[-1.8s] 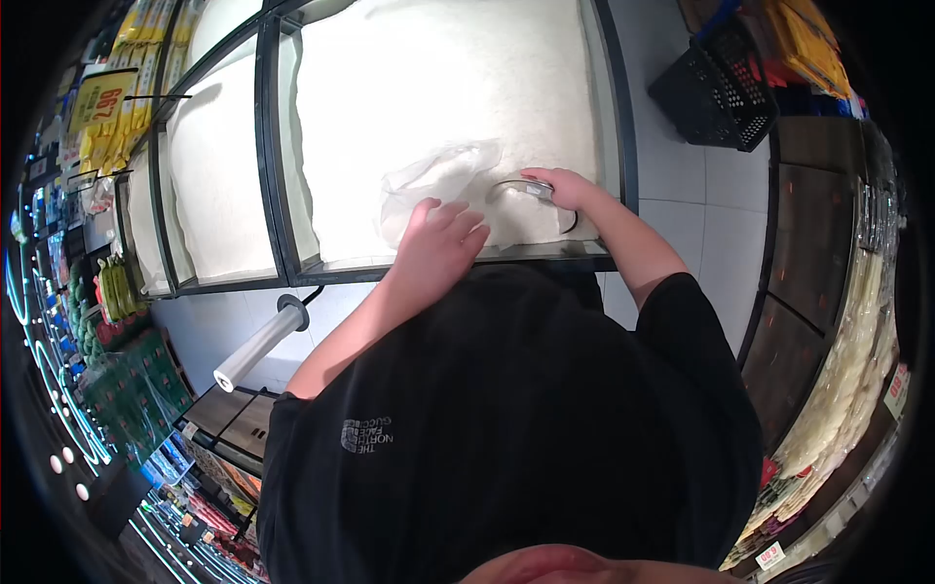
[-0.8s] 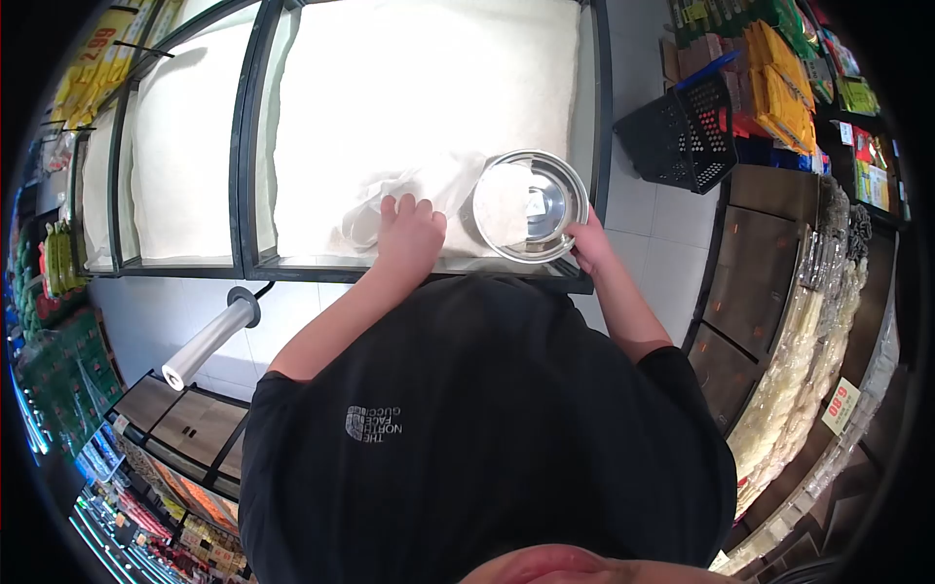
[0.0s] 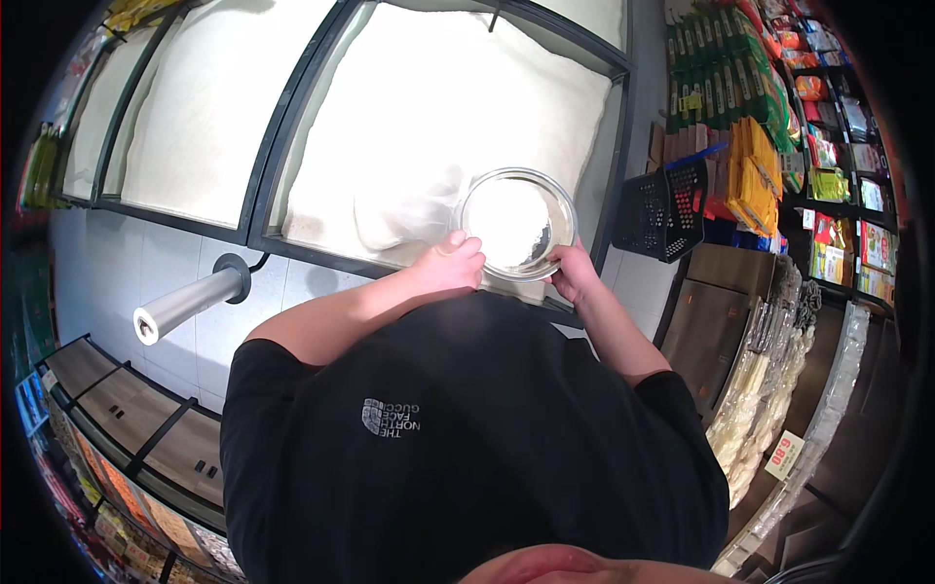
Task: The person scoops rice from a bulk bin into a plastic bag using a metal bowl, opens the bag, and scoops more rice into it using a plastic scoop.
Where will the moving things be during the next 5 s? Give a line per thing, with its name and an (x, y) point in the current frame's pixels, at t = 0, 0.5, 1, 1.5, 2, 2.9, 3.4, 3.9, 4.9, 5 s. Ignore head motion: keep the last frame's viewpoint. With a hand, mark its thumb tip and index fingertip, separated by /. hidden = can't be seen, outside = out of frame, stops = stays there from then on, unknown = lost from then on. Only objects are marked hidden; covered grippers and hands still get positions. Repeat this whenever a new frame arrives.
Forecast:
stainless steel bowl: (516, 223) (510, 227) (501, 235) (478, 214) (485, 197) (484, 177) (517, 183) (528, 245) (503, 239) (503, 239)
clear plastic bag: (409, 212) (402, 215) (398, 220) (404, 200) (398, 198) (436, 209) (431, 205) (435, 210) (424, 216) (424, 215)
left hand: (464, 279)/(462, 277) (466, 275)/(464, 268) (472, 198)/(471, 194) (481, 202)/(479, 201) (473, 187)/(476, 174) (437, 164)/(440, 154) (417, 162)/(421, 152) (407, 171)/(411, 163) (387, 199)/(391, 188) (382, 200)/(386, 189)
right hand: (550, 255)/(554, 226) (538, 262)/(551, 227) (524, 272)/(542, 236) (490, 232)/(513, 201) (490, 214)/(514, 171) (513, 204)/(518, 160) (546, 209)/(557, 161) (549, 254)/(544, 226) (471, 185)/(471, 194) (476, 188)/(474, 195)

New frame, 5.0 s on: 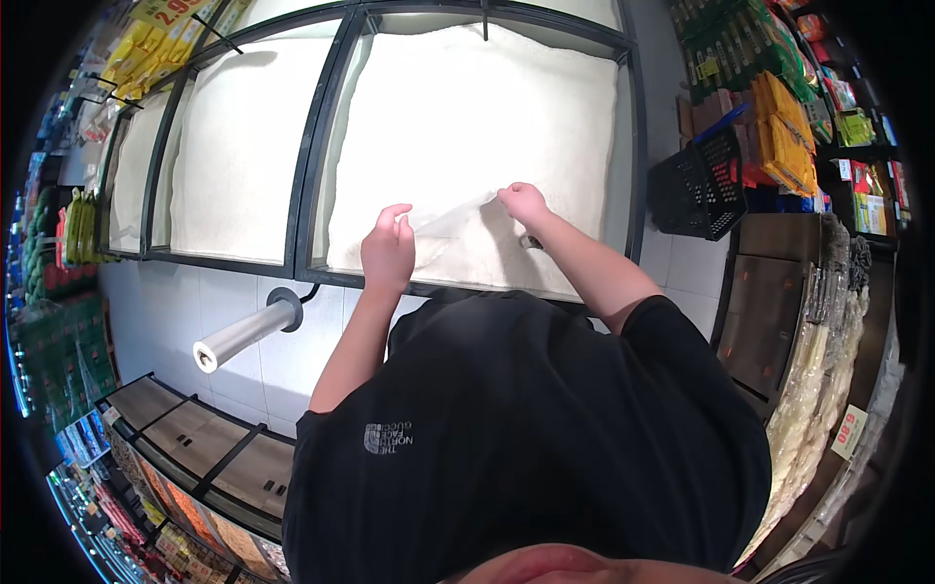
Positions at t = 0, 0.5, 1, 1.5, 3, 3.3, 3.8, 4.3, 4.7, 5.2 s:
stainless steel bowl: (533, 241) (533, 241) (533, 241) (533, 241) (583, 224) (562, 193) (508, 187) (499, 186) (498, 193) (478, 195)
clear plastic bag: (451, 229) (455, 226) (482, 230) (468, 213) (481, 220) (460, 230) (431, 227) (428, 231) (429, 233) (421, 237)
left hand: (404, 222)/(406, 212) (405, 218)/(404, 205) (430, 215)/(430, 209) (444, 227)/(445, 210) (505, 239)/(510, 226) (512, 254)/(514, 249) (516, 268)/(513, 265) (510, 266)/(508, 262) (505, 267)/(502, 262) (490, 264)/(488, 260)
right hand: (500, 195)/(500, 202) (507, 187)/(512, 195) (538, 217)/(540, 214) (483, 224)/(472, 170) (607, 249)/(612, 228) (586, 223)/(596, 198) (545, 224)/(563, 180) (535, 228)/(557, 180) (531, 240)/(549, 191) (521, 237)/(527, 188)

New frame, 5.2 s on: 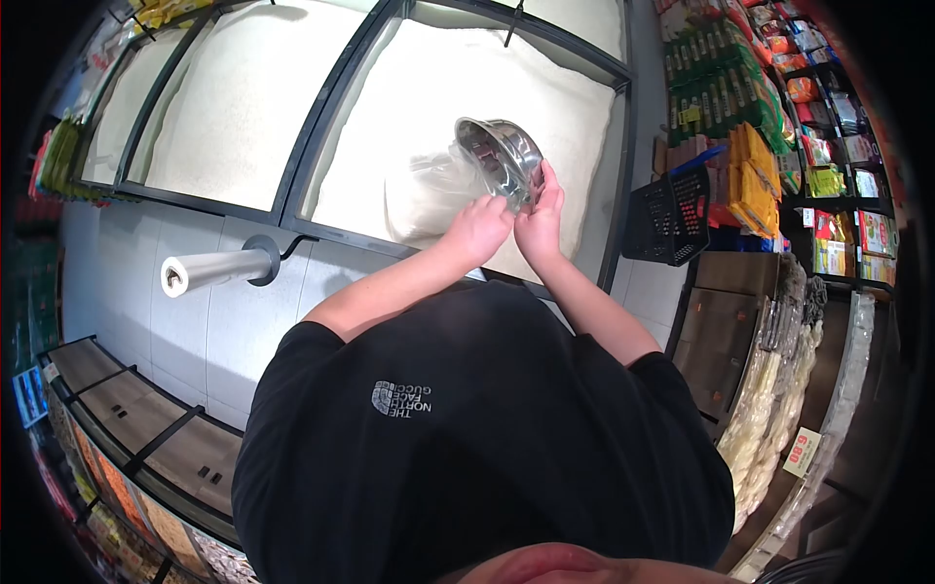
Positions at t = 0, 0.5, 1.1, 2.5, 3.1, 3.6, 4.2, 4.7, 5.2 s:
stainless steel bowl: (501, 161) (566, 168) (551, 220) (540, 192) (507, 183) (502, 178) (495, 167) (553, 223) (535, 251)
clear plastic bag: (435, 193) (456, 190) (506, 211) (477, 215) (468, 213) (469, 204) (475, 203) (503, 215) (505, 215)
left hand: (499, 228)/(497, 225) (495, 222)/(496, 218) (498, 230)/(502, 223) (515, 253)/(514, 250) (521, 258)/(521, 255) (518, 253)/(516, 251) (507, 240)/(509, 238) (508, 245)/(511, 242) (500, 242)/(505, 237)
right hand: (529, 209)/(546, 163) (581, 212)/(610, 177) (578, 239)/(575, 209) (573, 224)/(581, 191) (541, 216)/(558, 177) (538, 217)/(552, 171) (538, 206)/(547, 162) (585, 235)/(586, 202) (564, 243)/(562, 216)

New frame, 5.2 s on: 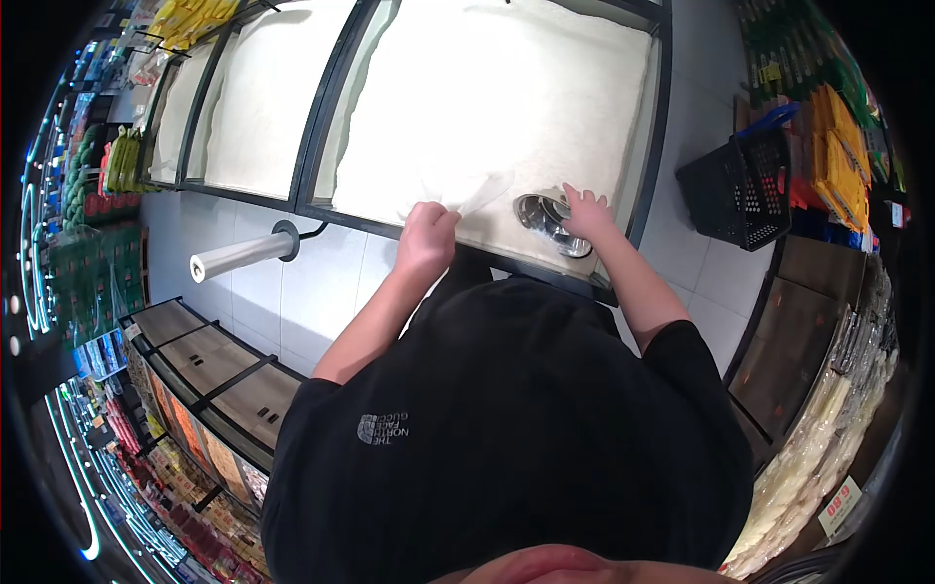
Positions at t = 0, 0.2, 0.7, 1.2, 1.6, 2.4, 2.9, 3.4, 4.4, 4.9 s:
stainless steel bowl: (551, 225) (557, 225) (557, 225) (557, 225) (557, 225) (554, 223) (489, 150) (450, 177) (501, 182) (506, 156)
clear plastic bag: (456, 196) (464, 191) (441, 191) (324, 157) (338, 150) (378, 155) (376, 161) (358, 165) (366, 188) (386, 182)
left hand: (450, 226)/(456, 219) (447, 227)/(454, 217) (406, 224)/(416, 217) (289, 166)/(291, 162) (304, 190)/(310, 183) (346, 196)/(348, 179) (394, 200)/(392, 176) (397, 204)/(404, 195) (331, 171)/(311, 165) (346, 156)/(338, 160)
right hand: (569, 218)/(571, 186) (509, 179)/(527, 164) (483, 181)/(497, 189) (357, 107)/(368, 119) (412, 113)/(416, 127) (588, 218)/(590, 200) (521, 170)/(493, 138) (478, 188)/(455, 169) (535, 202)/(542, 170) (536, 195)/(550, 165)

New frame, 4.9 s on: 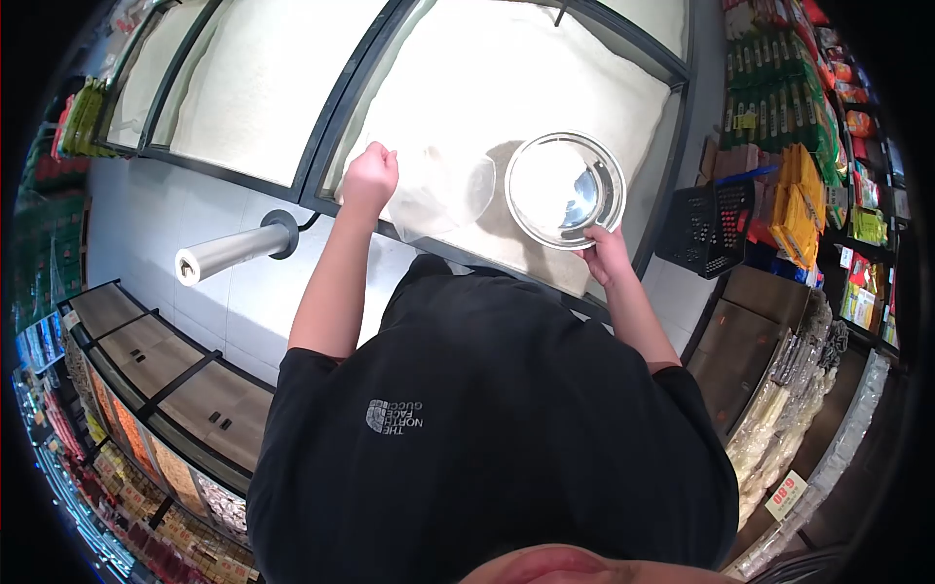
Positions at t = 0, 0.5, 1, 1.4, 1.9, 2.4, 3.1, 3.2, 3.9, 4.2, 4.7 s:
stainless steel bowl: (564, 190) (500, 134) (460, 111) (444, 104) (432, 87) (572, 138) (456, 197) (453, 198) (468, 206) (485, 211) (538, 205)
clear plastic bag: (435, 190) (421, 168) (410, 157) (405, 151) (429, 142) (442, 143) (401, 157) (398, 158) (399, 166) (406, 172) (408, 168)
left hand: (394, 152)/(381, 154) (407, 108)/(400, 114) (408, 89)/(405, 92) (408, 79)/(404, 85) (409, 82)/(407, 89) (405, 87)/(403, 93) (394, 86)/(393, 91) (392, 90)/(391, 95) (384, 107)/(384, 114) (385, 135)/(371, 121) (430, 193)/(435, 154)
right hand: (586, 232)/(596, 204) (536, 188)/(553, 153) (503, 163)/(536, 115) (485, 156)/(511, 101) (485, 147)/(480, 93) (580, 191)/(623, 167) (494, 221)/(470, 198) (489, 217)/(465, 194) (503, 207)/(474, 182) (521, 213)/(500, 181) (559, 238)/(574, 212)

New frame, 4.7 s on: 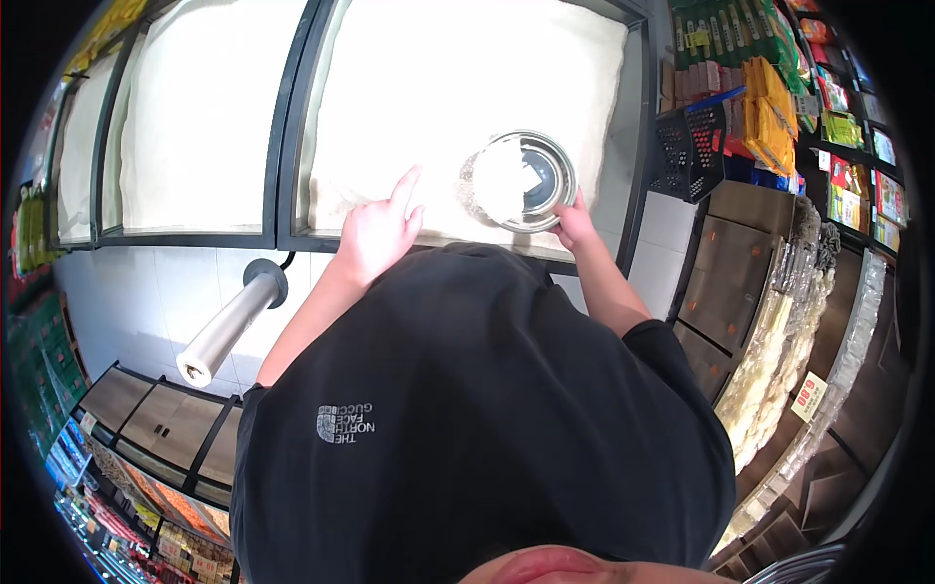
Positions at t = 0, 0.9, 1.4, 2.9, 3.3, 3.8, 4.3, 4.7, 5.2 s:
stainless steel bowl: (523, 181) (465, 96) (441, 99) (556, 214) (547, 224) (549, 209) stops
clear plastic bag: (387, 190) (351, 155) (347, 156) (371, 180) (374, 167) (412, 177) (482, 189) (565, 193) (570, 159)
left hand: (418, 210)/(413, 167) (396, 199)/(402, 186) (388, 195)/(395, 185) (385, 218)/(340, 191) (383, 191)/(364, 198) (392, 166)/(375, 192) (515, 187)/(492, 215) (609, 185)/(584, 215) (519, 88)/(504, 125)
right hand: (552, 210)/(561, 179) (501, 144)/(521, 86) (484, 149)/(495, 84) (585, 210)/(567, 190) (562, 205)/(551, 186) (507, 226)/(510, 200) (528, 178)/(518, 173) (591, 194)/(563, 179) (606, 189)/(596, 182)

